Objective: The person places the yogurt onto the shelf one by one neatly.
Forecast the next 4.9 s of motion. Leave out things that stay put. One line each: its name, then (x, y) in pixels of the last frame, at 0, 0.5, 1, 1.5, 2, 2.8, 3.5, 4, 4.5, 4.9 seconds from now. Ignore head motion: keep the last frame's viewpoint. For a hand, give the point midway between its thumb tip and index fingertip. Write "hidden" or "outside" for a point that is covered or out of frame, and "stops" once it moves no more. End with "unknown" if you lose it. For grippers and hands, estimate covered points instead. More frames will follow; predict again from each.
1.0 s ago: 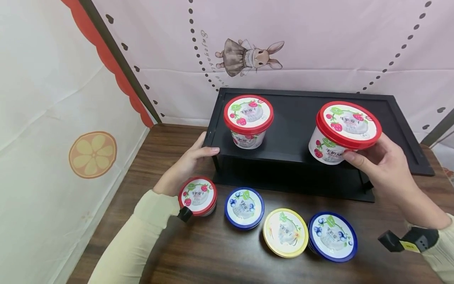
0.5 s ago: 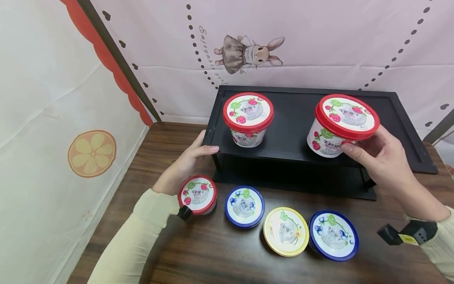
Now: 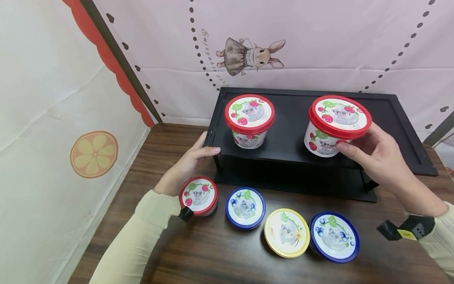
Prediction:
right hand: (331, 133) (325, 132) (324, 134) (325, 136) (324, 136) (335, 134) (347, 148) (354, 158) (356, 171) (351, 186)

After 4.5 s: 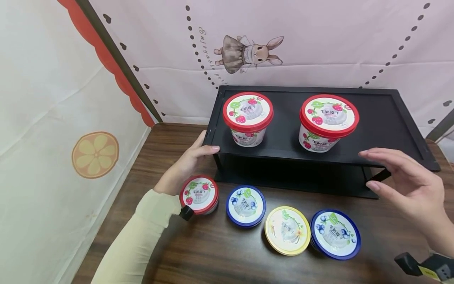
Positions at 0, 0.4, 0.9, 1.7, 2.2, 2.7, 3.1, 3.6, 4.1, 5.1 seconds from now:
right hand: (356, 168) (351, 184) (341, 194) (332, 213) (330, 221) (329, 226) (329, 227) (326, 229) (327, 223) unknown

